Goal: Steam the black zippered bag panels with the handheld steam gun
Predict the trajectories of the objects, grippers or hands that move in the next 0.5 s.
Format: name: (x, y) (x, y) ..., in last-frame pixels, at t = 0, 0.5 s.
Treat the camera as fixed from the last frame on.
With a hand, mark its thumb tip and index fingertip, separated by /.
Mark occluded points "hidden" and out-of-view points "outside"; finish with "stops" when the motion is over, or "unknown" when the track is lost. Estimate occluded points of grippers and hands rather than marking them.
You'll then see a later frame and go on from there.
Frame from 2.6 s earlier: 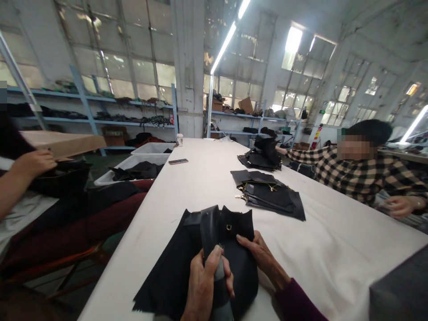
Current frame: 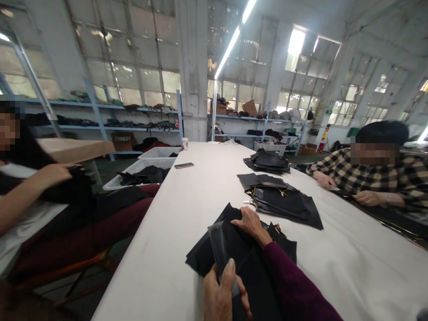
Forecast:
stack of black zippered bag panels: (239, 254) (240, 275)
right hand: (233, 221)/(240, 215) (235, 234)/(239, 227)

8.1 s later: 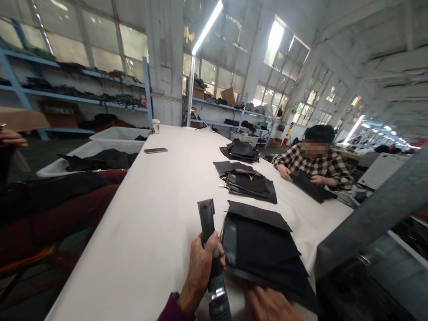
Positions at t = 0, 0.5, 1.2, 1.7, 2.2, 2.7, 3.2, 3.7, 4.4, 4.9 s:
handheld steam gun: (212, 254) (216, 252) (224, 245) (214, 245) (225, 250) (223, 247) (215, 243) (213, 245) (214, 237) (214, 231)
stack of black zippered bag panels: (264, 250) (263, 248) (260, 244) (261, 247) (259, 250) (260, 248) (253, 223) (243, 227) (232, 233) (231, 226)
left hand: (217, 229)/(221, 244) (223, 232)/(225, 250) (233, 241)/(232, 250) (222, 232)/(224, 251) (236, 244)/(234, 251) (231, 240)/(231, 249) (224, 235)/(225, 250) (220, 232)/(223, 251) (223, 232)/(224, 245) (224, 229)/(224, 243)

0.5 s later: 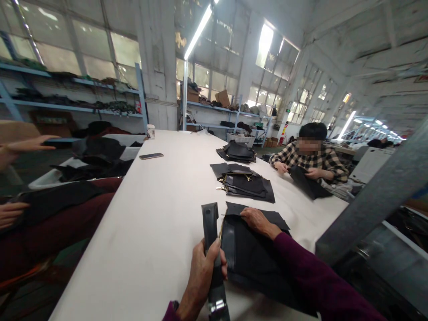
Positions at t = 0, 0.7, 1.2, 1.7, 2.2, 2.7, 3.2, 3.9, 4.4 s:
handheld steam gun: (214, 257) (221, 250) (211, 250) (223, 254) (220, 252) (212, 248) (210, 250) (212, 242) (212, 236)
stack of black zippered bag panels: (262, 250) (258, 246) (259, 249) (257, 253) (258, 250) (250, 225) (241, 230) (231, 236) (229, 230)
left hand: (220, 236)/(223, 255) (230, 245)/(230, 254) (219, 237)/(222, 255) (233, 248)/(232, 255) (228, 244)/(229, 254) (221, 239)/(223, 255) (217, 236)/(221, 256) (220, 236)/(222, 250) (222, 233)/(222, 247)
right hand: (244, 217)/(242, 220) (243, 204)/(246, 203) (246, 205)/(251, 205) (243, 209)/(247, 210) (246, 209)/(252, 208) (254, 188)/(254, 186) unknown

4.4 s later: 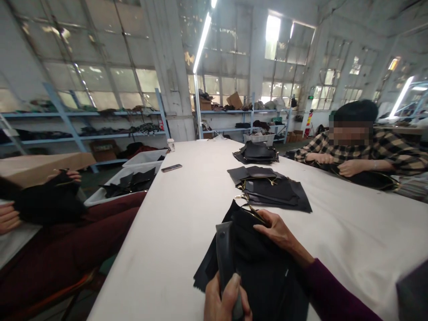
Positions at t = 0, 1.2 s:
stack of black zippered bag panels: (251, 259) (252, 273)
left hand: (239, 268)/(243, 287) (229, 264)/(237, 280)
right hand: (256, 226)/(255, 222) (252, 234)/(254, 233)

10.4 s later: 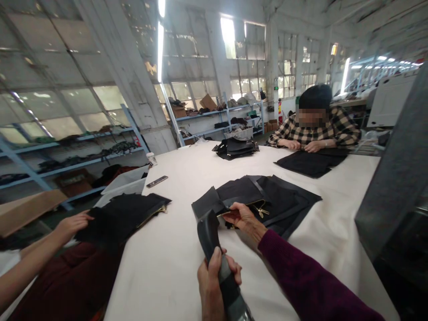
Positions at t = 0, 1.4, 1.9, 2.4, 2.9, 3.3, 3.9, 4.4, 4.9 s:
handheld steam gun: (219, 263) (219, 264) (219, 265) (219, 260) (218, 258) (218, 258) (217, 255) stops
black zippered bag panel: (227, 198) (222, 200) (220, 198) (216, 202) (218, 202) (225, 199) (226, 195) (211, 188) (196, 200)
left hand: (217, 245)/(224, 253) (219, 248)/(227, 254) (217, 246)/(226, 254) (219, 246)/(226, 254) (221, 247)/(227, 256) (222, 245)/(228, 255) (223, 246)/(230, 257) stops
right hand: (231, 209)/(231, 207) (230, 211)/(229, 210) (223, 218)/(225, 219) (223, 215)/(224, 218) (230, 199)/(230, 208) (253, 186)/(258, 189) (242, 195)/(247, 196) (227, 206)/(234, 209) (218, 220)/(227, 223)

